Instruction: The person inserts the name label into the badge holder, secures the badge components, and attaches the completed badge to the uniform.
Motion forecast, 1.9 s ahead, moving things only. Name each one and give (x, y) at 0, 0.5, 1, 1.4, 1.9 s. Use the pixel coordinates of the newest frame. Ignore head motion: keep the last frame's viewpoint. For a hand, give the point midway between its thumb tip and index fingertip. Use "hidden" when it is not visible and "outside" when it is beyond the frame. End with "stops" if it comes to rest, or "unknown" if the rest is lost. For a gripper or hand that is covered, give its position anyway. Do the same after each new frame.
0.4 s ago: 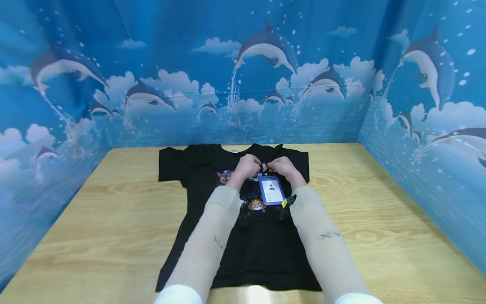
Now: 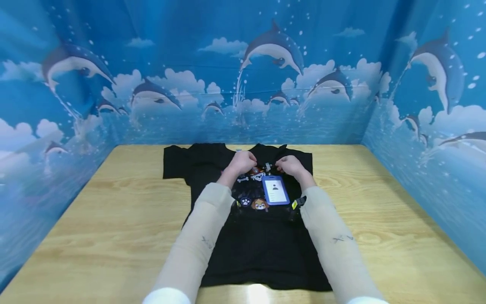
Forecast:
left hand: (255, 162) (229, 162) (209, 172) (203, 177) (202, 178)
right hand: (276, 164) (284, 159) (285, 170) stops

